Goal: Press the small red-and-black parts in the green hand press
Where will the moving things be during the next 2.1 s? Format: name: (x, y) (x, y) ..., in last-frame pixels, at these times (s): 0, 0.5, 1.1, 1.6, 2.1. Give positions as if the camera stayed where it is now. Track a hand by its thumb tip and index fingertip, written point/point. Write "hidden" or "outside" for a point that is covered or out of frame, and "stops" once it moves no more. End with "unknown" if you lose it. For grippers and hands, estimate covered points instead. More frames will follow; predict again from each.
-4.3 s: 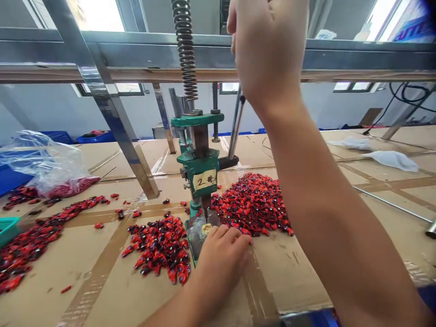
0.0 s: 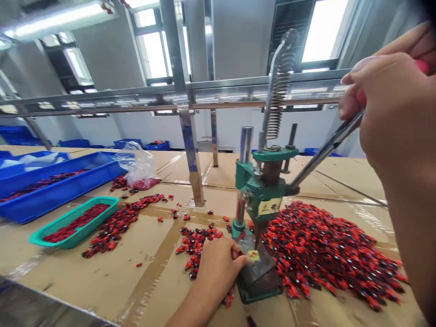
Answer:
small red-and-black part: hidden hidden (245, 257) (253, 251) (253, 251)
left hand: (247, 262)/(241, 257) (131, 223)/(138, 221) (248, 264)/(246, 256) (254, 256)/(253, 249) (254, 257)/(253, 249)

